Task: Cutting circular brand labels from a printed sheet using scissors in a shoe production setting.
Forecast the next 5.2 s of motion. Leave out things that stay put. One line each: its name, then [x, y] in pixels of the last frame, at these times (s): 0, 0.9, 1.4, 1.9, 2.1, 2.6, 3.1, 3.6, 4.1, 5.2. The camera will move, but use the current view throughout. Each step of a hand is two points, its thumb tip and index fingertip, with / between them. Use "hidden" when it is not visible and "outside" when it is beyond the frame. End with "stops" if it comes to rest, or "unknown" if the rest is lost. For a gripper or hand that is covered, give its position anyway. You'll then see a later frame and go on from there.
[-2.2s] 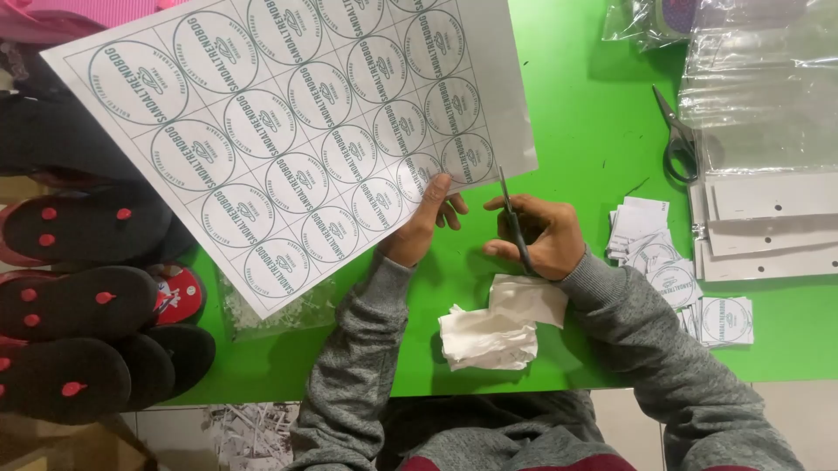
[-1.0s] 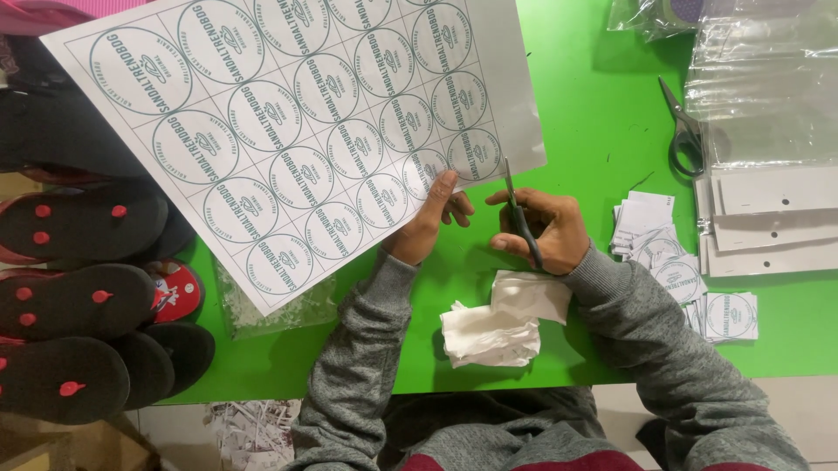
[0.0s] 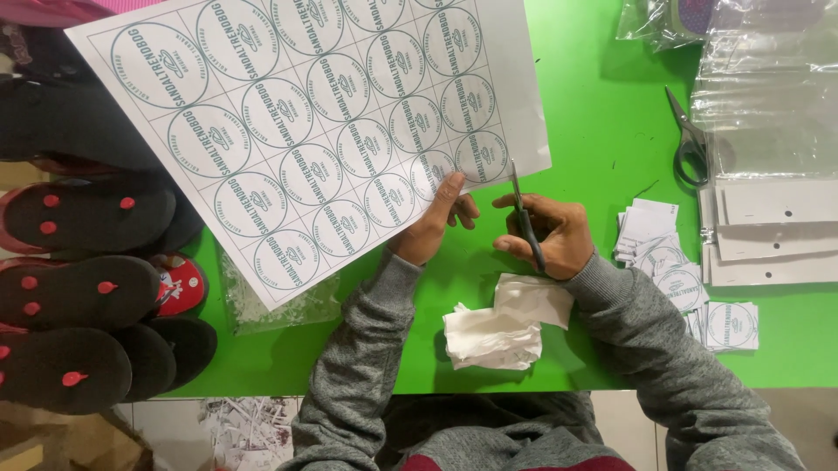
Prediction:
white sheet printed with circular labels: [351, 120] [354, 120] [353, 118] [352, 120] [352, 123] [351, 125] [354, 130] [351, 128] [356, 126] [377, 153]
left hand: [456, 175]/[474, 212] [459, 175]/[475, 215] [460, 173]/[476, 214] [461, 175]/[475, 215] [460, 179]/[474, 217] [458, 179]/[474, 218] [460, 182]/[471, 222] [460, 180]/[471, 221] [459, 179]/[464, 221] [471, 194]/[479, 221]
right hand: [492, 242]/[497, 207] [494, 243]/[497, 205] [493, 240]/[499, 204] [492, 237]/[499, 201] [491, 237]/[496, 200] [490, 234]/[496, 200] [491, 232]/[500, 206] [491, 227]/[499, 204] [490, 227]/[500, 205] [502, 247]/[510, 218]

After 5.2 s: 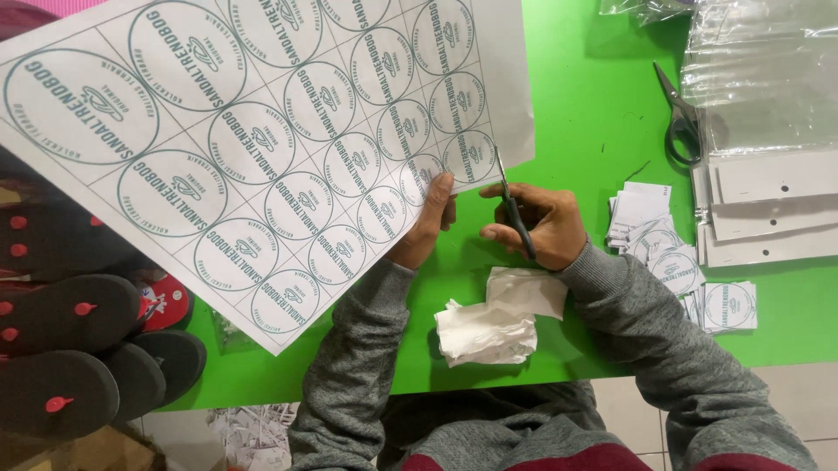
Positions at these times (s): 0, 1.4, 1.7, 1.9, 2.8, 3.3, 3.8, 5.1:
white sheet printed with circular labels: [335, 135] [361, 157] [361, 160] [358, 160] [356, 161] [359, 163] [363, 166] [355, 173]
black scissors with red-lined handles: [511, 204] [529, 211] [528, 211] [526, 210] [523, 203] [523, 199] [525, 200] [516, 192]
left hand: [447, 178]/[454, 203] [473, 203]/[474, 227] [471, 204]/[472, 228] [471, 205]/[471, 229] [469, 206]/[470, 235] [467, 206]/[470, 235] [470, 209]/[474, 239] [465, 211]/[466, 248]
right hand: [482, 230]/[487, 198] [500, 237]/[505, 200] [498, 237]/[502, 201] [497, 236]/[502, 198] [491, 229]/[494, 196] [491, 228]/[495, 194] [493, 228]/[496, 194] [484, 221]/[486, 188]

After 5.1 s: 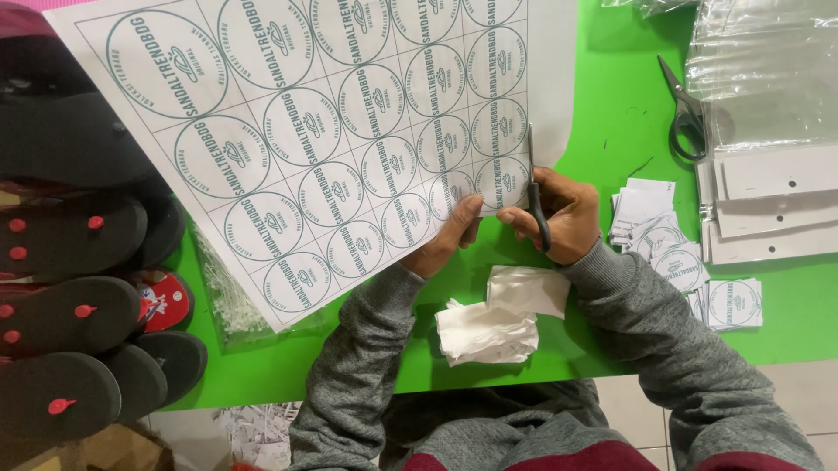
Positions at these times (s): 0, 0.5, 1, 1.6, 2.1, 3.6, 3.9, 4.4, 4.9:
white sheet printed with circular labels: [380, 137] [378, 136] [389, 139] [387, 138] [387, 145] [391, 148] [366, 147] [409, 126] [425, 140]
black scissors with red-lined handles: [534, 187] [533, 185] [538, 177] [537, 178] [535, 173] [551, 167] [539, 169] [549, 178] [568, 181]
left hand: [480, 194]/[475, 234] [478, 195]/[473, 236] [483, 199]/[478, 234] [484, 199]/[475, 237] [481, 200]/[470, 241] [488, 218]/[490, 222] [467, 218]/[477, 217] [451, 196]/[473, 199] [494, 199]/[505, 209]
right hand: [497, 211]/[505, 179] [498, 210]/[506, 177] [502, 202]/[511, 173] [504, 201]/[512, 174] [500, 202]/[509, 171] [518, 199]/[524, 167] [508, 204]/[515, 171] [516, 199]/[526, 168] [526, 202]/[538, 170]

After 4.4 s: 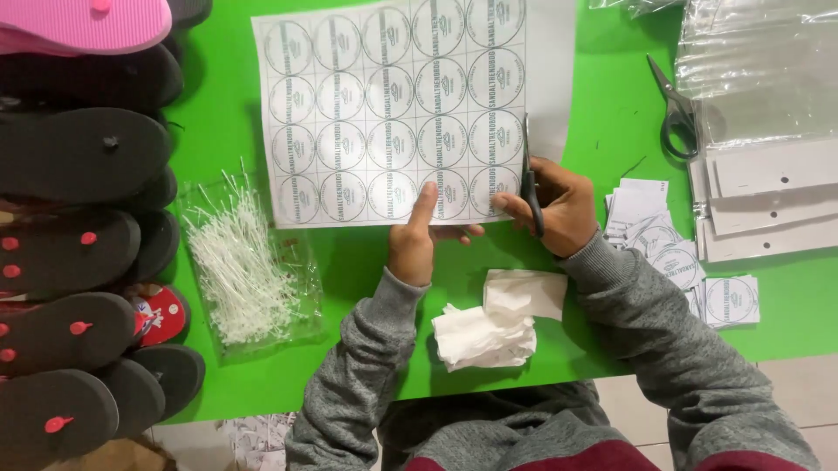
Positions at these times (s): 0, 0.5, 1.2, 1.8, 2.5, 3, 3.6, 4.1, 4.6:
white sheet printed with circular labels: [390, 118] [397, 129] [404, 158] [404, 150] [432, 150] [431, 159] [434, 154] stops
black scissors with red-lined handles: [528, 175] [545, 179] [549, 188] [550, 182] [566, 190] [563, 196] [566, 193] stops
left hand: [430, 189]/[454, 195] [464, 191]/[477, 203] [472, 209]/[488, 223] [474, 208]/[489, 220] [484, 203]/[500, 230] [481, 212]/[497, 234] [486, 208]/[499, 237] [489, 211]/[499, 242] [493, 211]/[500, 241]
right hand: [493, 195]/[505, 164] [504, 199]/[517, 167] [506, 208]/[519, 176] [504, 202]/[521, 180] [521, 209]/[539, 182] [527, 215]/[540, 190] [525, 212]/[541, 187] stops

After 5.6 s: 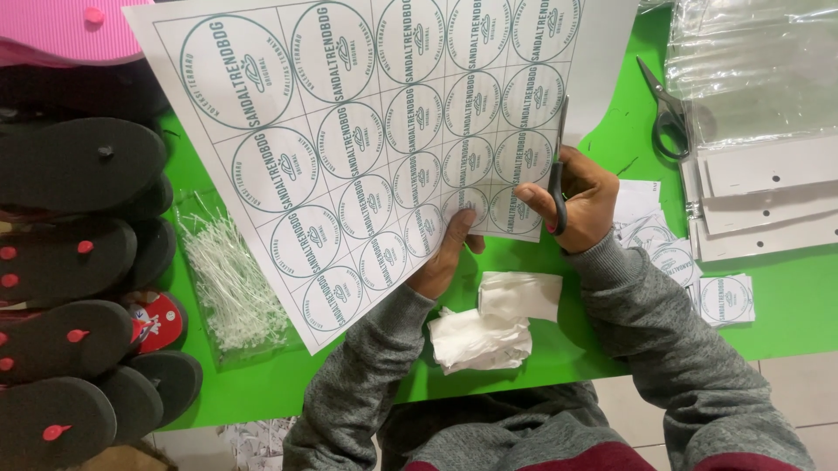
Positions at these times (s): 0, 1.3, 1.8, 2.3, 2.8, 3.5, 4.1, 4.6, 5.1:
black scissors with red-lined handles: [557, 167] [559, 160] [563, 156] [565, 156] [564, 152] [561, 146] [559, 142] [558, 129] [565, 133]
left hand: [470, 208]/[480, 241] [466, 213]/[477, 235] [465, 216]/[475, 237] [466, 217]/[477, 238] [468, 215]/[478, 231] [462, 219]/[471, 223] [468, 219]/[474, 222] [473, 224]/[475, 235] [484, 223]/[486, 246]
right hand: [521, 191]/[537, 167] [516, 183]/[535, 155] [519, 181]/[538, 156] [517, 177]/[539, 158] [521, 177]/[542, 157] [510, 167]/[534, 146] [510, 163]/[534, 143] [513, 154]/[531, 125] [522, 157]/[537, 127]

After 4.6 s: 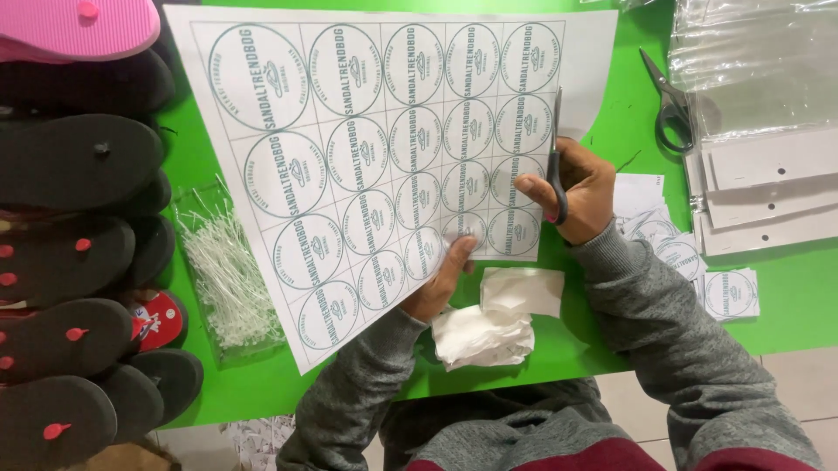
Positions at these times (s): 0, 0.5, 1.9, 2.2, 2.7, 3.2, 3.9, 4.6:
white sheet printed with circular labels: [418, 170] [424, 186] [429, 188] [427, 188] [426, 187] [424, 185] [425, 189] [428, 195]
left hand: [472, 243]/[473, 254] [484, 242]/[485, 264] [484, 245]/[489, 262] [484, 244]/[487, 263] [483, 243]/[487, 259] [484, 242]/[487, 258] [484, 246]/[487, 259] [483, 260]/[488, 273]
right hand: [513, 178]/[529, 152] [521, 181]/[536, 154] [523, 177]/[541, 155] [522, 177]/[540, 154] [522, 176]/[541, 153] [526, 177]/[544, 156] [524, 169]/[542, 149] [535, 176]/[550, 158]

